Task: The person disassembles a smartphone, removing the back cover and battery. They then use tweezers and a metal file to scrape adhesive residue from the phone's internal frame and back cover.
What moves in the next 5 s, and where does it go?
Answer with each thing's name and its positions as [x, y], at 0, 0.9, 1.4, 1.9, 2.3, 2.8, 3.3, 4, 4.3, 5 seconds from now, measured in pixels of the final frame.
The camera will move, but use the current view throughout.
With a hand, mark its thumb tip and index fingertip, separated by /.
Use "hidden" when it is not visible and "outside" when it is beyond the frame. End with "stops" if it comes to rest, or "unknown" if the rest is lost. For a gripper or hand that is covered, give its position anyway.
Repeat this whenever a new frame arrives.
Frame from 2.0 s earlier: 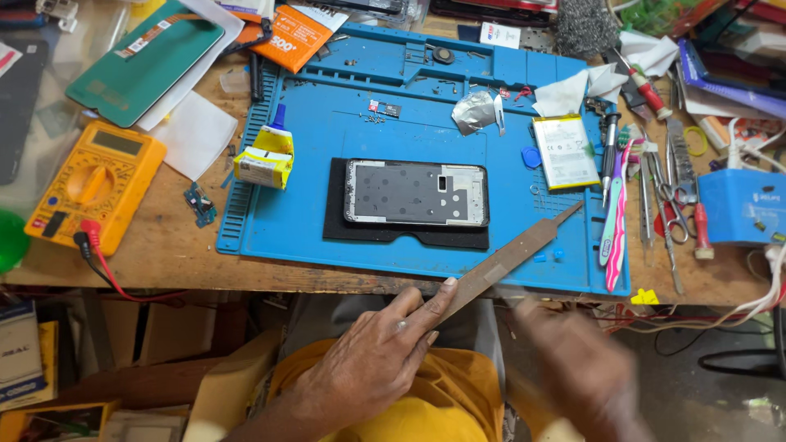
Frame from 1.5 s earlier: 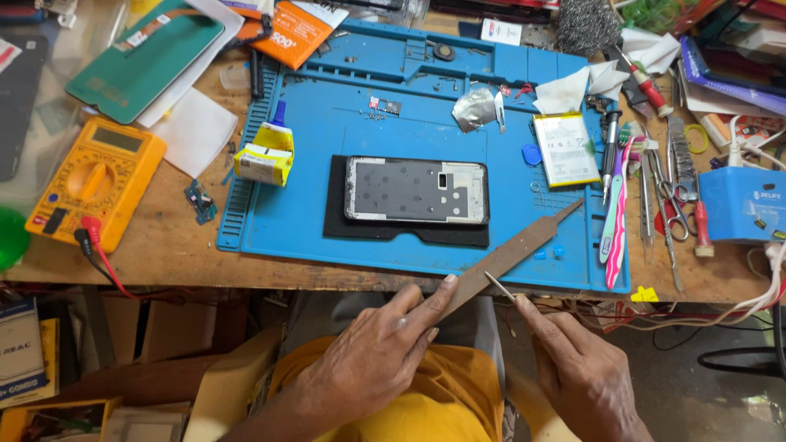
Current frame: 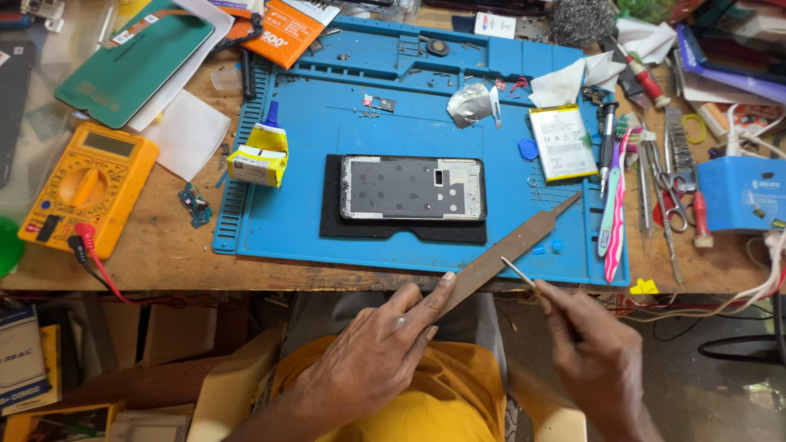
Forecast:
metal tweezers: [533, 285] [518, 294] [538, 276] [510, 299] [533, 278] [510, 294] [541, 273] [520, 291] [529, 281] [538, 281]
right hand: [545, 302]/[542, 280] [529, 317]/[528, 293] [554, 303]/[544, 276] [520, 320]/[511, 297] [548, 305]/[537, 277] [530, 319]/[510, 297] [557, 302]/[545, 272] [538, 310]/[525, 288] [547, 311]/[531, 277] [553, 302]/[546, 274]

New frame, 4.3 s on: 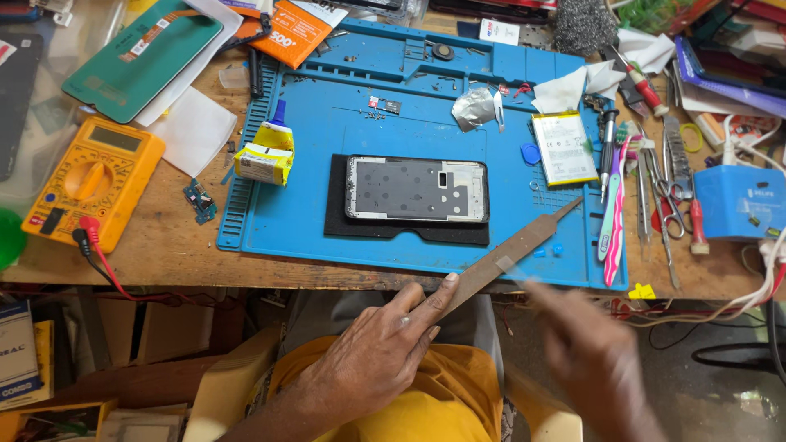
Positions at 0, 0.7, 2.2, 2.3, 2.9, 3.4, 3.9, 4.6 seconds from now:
rusty flat metal file: [494, 263] [498, 262] [143, 258] [156, 243] [174, 209] stops
metal tweezers: [531, 284] [541, 284] hidden hidden [596, 290] [624, 305] [548, 252] [546, 240]
smartphone frame with dotted grey panel: [416, 189] [416, 189] [416, 189] [416, 189] [416, 189] [429, 209] [420, 234] [421, 256]
left hand: [437, 337]/[450, 272] [439, 335]/[451, 273] [129, 360]/[101, 300] [143, 324]/[114, 266] [352, 291]/[349, 209] [435, 252]/[463, 190] [424, 271]/[445, 206] [441, 270]/[446, 206]
right hand: [549, 314]/[533, 280] [555, 305]/[549, 277] unknown

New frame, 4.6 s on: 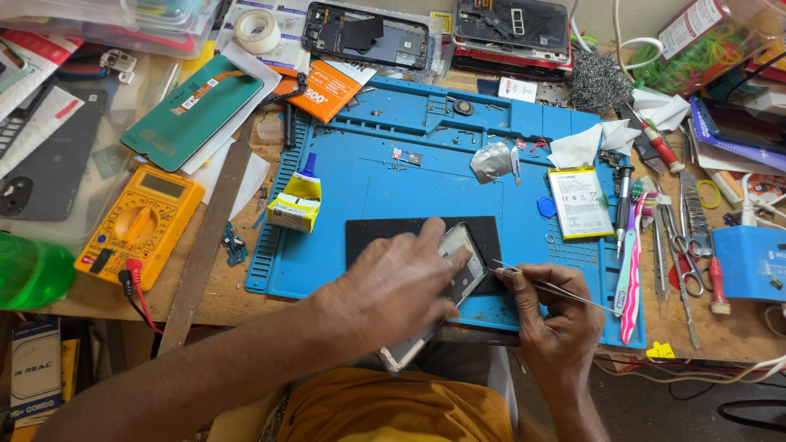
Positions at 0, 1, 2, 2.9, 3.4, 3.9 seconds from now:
metal tweezers: [555, 287] [512, 241] [504, 234] [500, 230] [502, 238] [496, 246]
left hand: [452, 314]/[457, 251] [433, 279]/[432, 238] stops
right hand: [517, 280]/[526, 272] [468, 241]/[473, 222] [460, 237]/[462, 219] [461, 232]/[466, 219] [462, 237]/[465, 223] [457, 243]/[459, 226]

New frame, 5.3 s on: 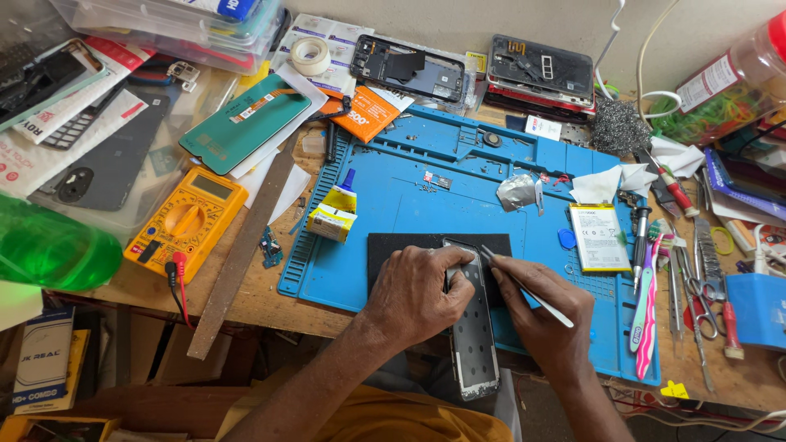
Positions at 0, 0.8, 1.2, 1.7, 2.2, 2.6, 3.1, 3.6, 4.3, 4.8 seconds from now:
metal tweezers: [528, 290] [524, 280] [530, 277] [529, 277] [528, 273] [530, 276] [527, 275] [528, 276] [491, 245] [467, 248]
right hand: [498, 275]/[497, 256] [494, 270]/[494, 251] [496, 268]/[498, 250] [497, 267]/[498, 251] [496, 265]/[497, 248] [499, 268]/[499, 253] [496, 268]/[498, 251] [500, 266]/[500, 250] [488, 253]/[487, 244] [483, 262]/[498, 254]

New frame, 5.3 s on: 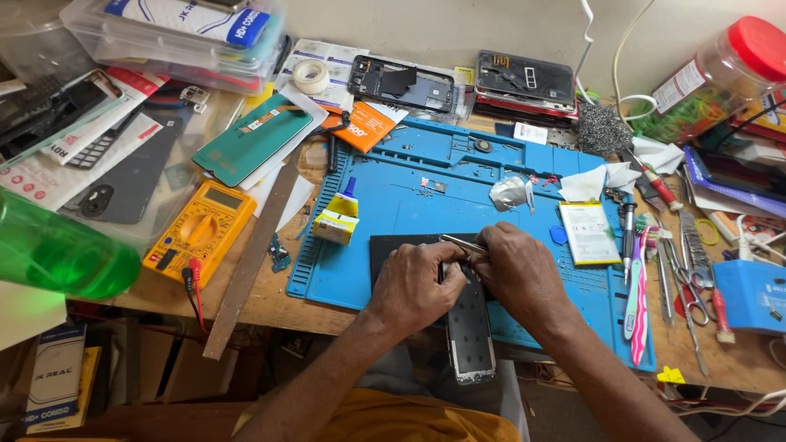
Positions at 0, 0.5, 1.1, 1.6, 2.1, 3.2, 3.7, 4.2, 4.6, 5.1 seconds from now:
metal tweezers: [468, 244] [481, 241] [489, 236] [505, 217] [468, 243] [459, 236] [459, 239] [468, 228] [487, 220] [503, 213]
smartphone frame with dotted grey panel: [468, 311] [464, 308] [461, 307] [463, 308] [463, 308] [455, 316] [475, 313] [492, 311] [471, 295] [470, 296]
right hand: [475, 257]/[490, 252] [473, 257]/[487, 250] [482, 251]/[489, 254] [498, 233]/[501, 237] [476, 253]/[473, 239] [461, 256]/[486, 259] [472, 262]/[479, 261] [477, 255]/[483, 260] [477, 241]/[492, 239] [497, 235]/[501, 245]

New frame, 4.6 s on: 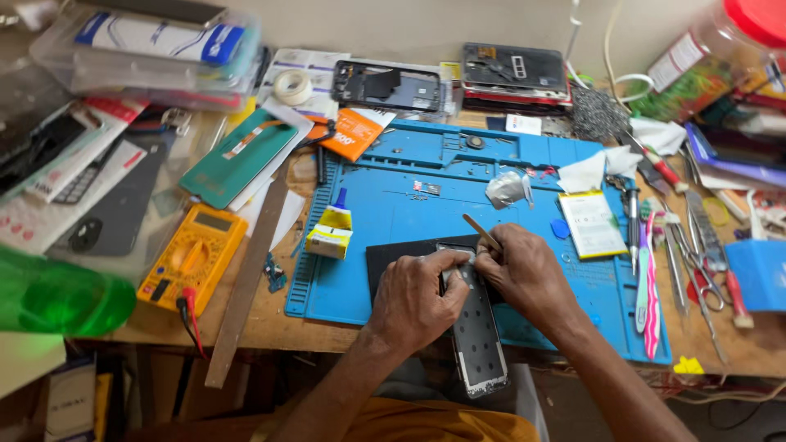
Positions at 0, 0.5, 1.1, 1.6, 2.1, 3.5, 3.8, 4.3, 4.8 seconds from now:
metal tweezers: [485, 235] [502, 225] [602, 269] [563, 305] [556, 318] [536, 300] [533, 294] [530, 284] [527, 282]
smartphone frame with dotted grey panel: [473, 322] [473, 323] [471, 299] [470, 296] [469, 297] stops
right hand: [477, 258]/[492, 254] [498, 249]/[502, 258] [650, 239]/[563, 251] [527, 305]/[533, 282] [519, 307]/[523, 294] [502, 285]/[504, 274] [497, 279]/[499, 268] [494, 277]/[499, 264] [492, 274]/[494, 262]

